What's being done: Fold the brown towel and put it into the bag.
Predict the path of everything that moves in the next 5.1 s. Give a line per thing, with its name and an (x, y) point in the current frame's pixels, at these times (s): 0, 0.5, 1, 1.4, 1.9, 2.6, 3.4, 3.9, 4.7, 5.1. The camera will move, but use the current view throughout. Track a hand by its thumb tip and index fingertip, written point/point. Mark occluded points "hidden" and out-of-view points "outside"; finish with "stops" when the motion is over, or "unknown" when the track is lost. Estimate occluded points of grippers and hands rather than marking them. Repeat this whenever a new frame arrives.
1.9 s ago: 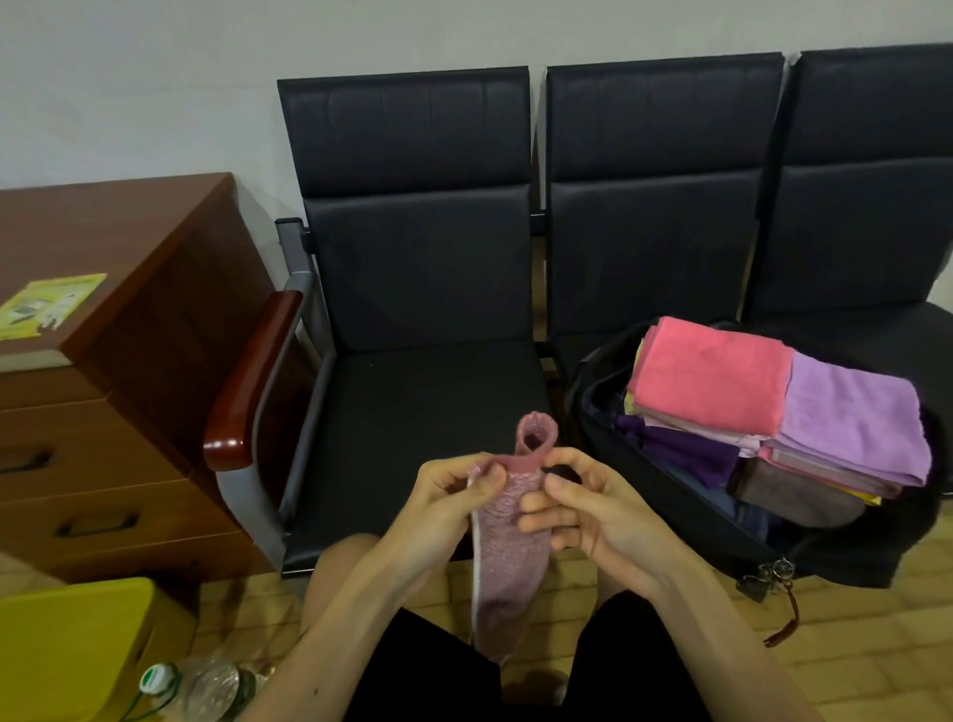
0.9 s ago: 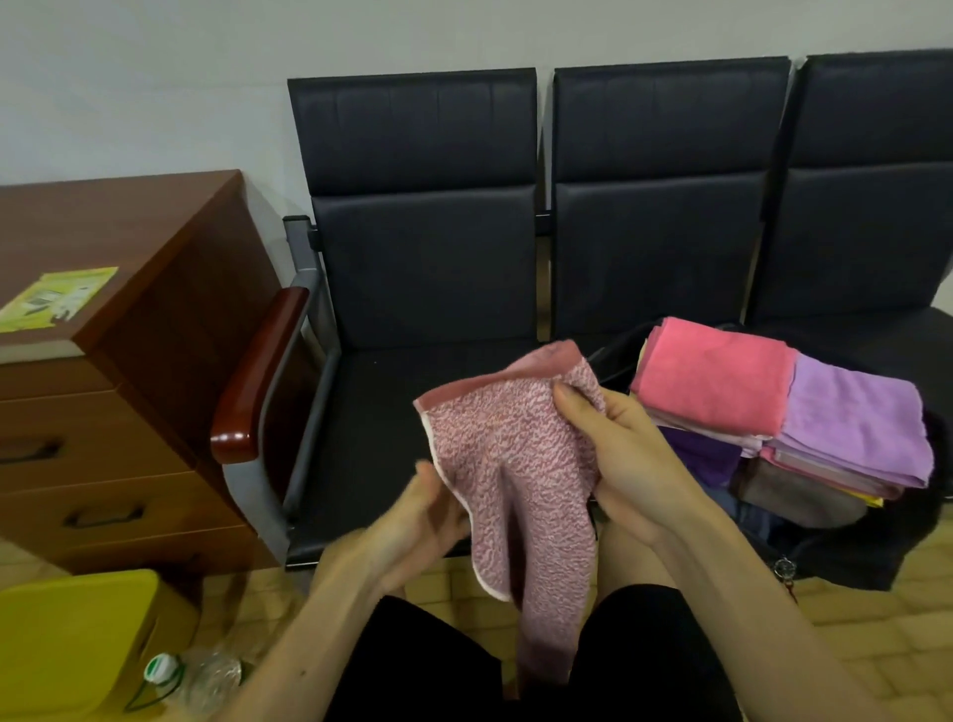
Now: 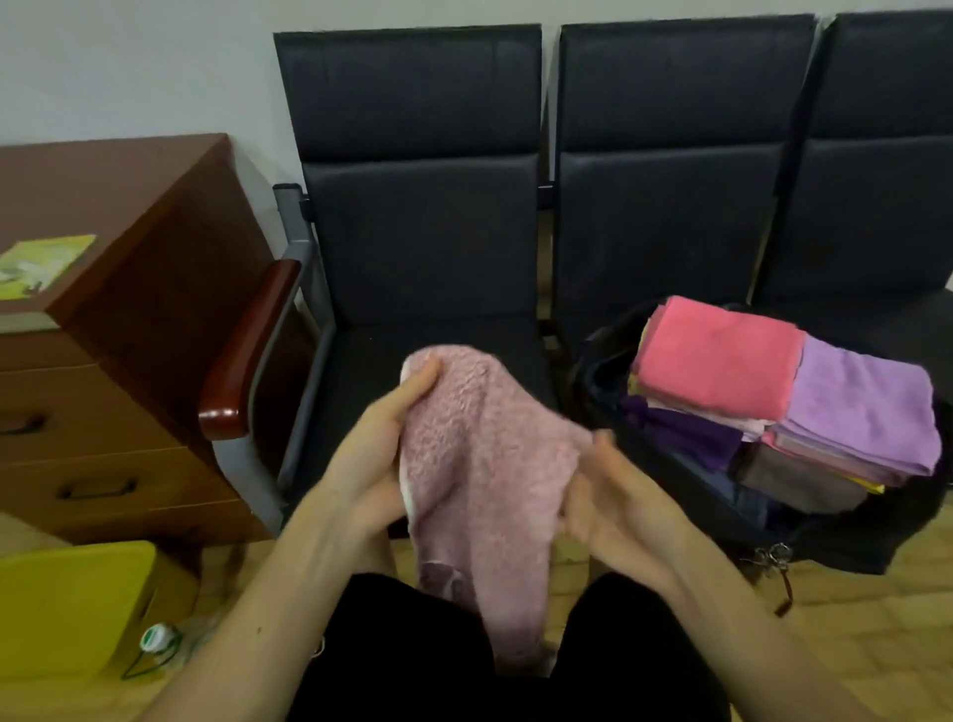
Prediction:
pinkish-brown patterned towel: (488, 476) (493, 467) (492, 440) (497, 430) (495, 438) (532, 523) (526, 605) (580, 515) (637, 516) (714, 487)
left hand: (445, 369)/(487, 379) (472, 439)/(468, 381) (430, 343)/(433, 291) (435, 345)/(444, 301) (439, 329)/(435, 308) (359, 368)/(467, 399) (480, 546)/(486, 554) (448, 324)/(456, 277) (577, 381)/(603, 396) (628, 371)/(642, 416)
right hand: (576, 434)/(513, 447) (578, 390)/(580, 380) (544, 326)/(549, 273) (567, 310)/(568, 267) (587, 313)/(584, 307) (550, 407)/(518, 390) (552, 538)/(547, 520) (669, 337)/(656, 256) (891, 456)/(738, 441) (760, 464)/(745, 443)

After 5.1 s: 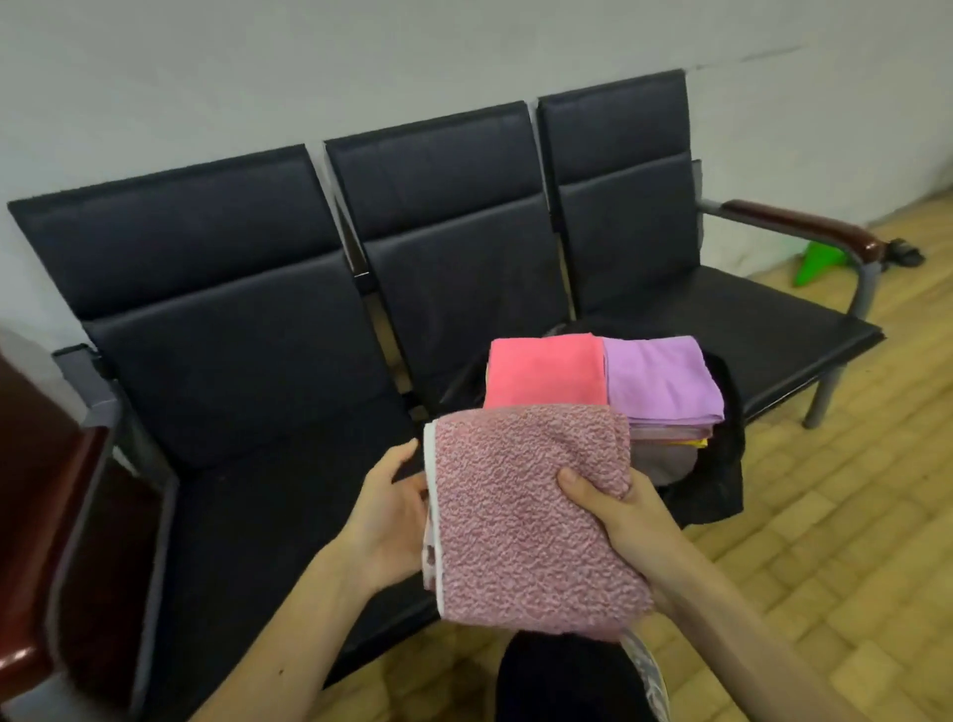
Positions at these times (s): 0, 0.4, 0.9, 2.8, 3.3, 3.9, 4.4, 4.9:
pinkish-brown patterned towel: (533, 517) (616, 413) (639, 361) (645, 289) stops
black duffel bag: (655, 462) (655, 462) (655, 462) (584, 389) (591, 323) (622, 332) (627, 333) (631, 332)
left hand: (436, 436)/(472, 469) (590, 415)/(579, 392) (614, 366)/(600, 353) (631, 413)/(631, 417) (609, 349)/(591, 358) (658, 311)/(615, 325) (666, 292)/(634, 319) (680, 363)/(727, 335)
right hand: (561, 480)/(551, 463) (648, 402)/(652, 402) (649, 358)/(668, 356) unknown

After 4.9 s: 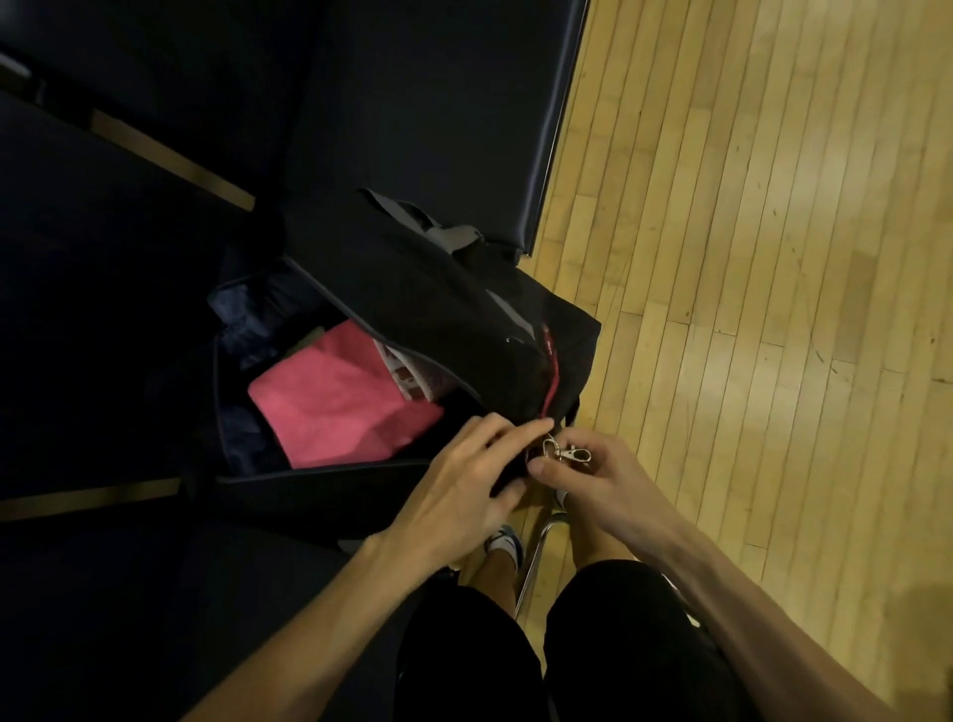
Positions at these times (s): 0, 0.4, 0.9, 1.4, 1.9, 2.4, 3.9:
black duffel bag: (410, 365) (405, 372) (405, 382) (363, 384) (333, 388) (348, 373) (323, 396)
left hand: (523, 479)/(547, 412) (518, 471)/(524, 453) (393, 431)/(400, 431) (333, 404)/(336, 402) (355, 413)/(359, 414) (282, 390)/(296, 383) (102, 348)/(102, 312)
right hand: (528, 457)/(531, 467) (531, 454)/(522, 479) (545, 440)/(572, 412) (429, 464)/(446, 469) (334, 413)/(349, 396) (407, 430)/(429, 428) (186, 413)/(226, 399)

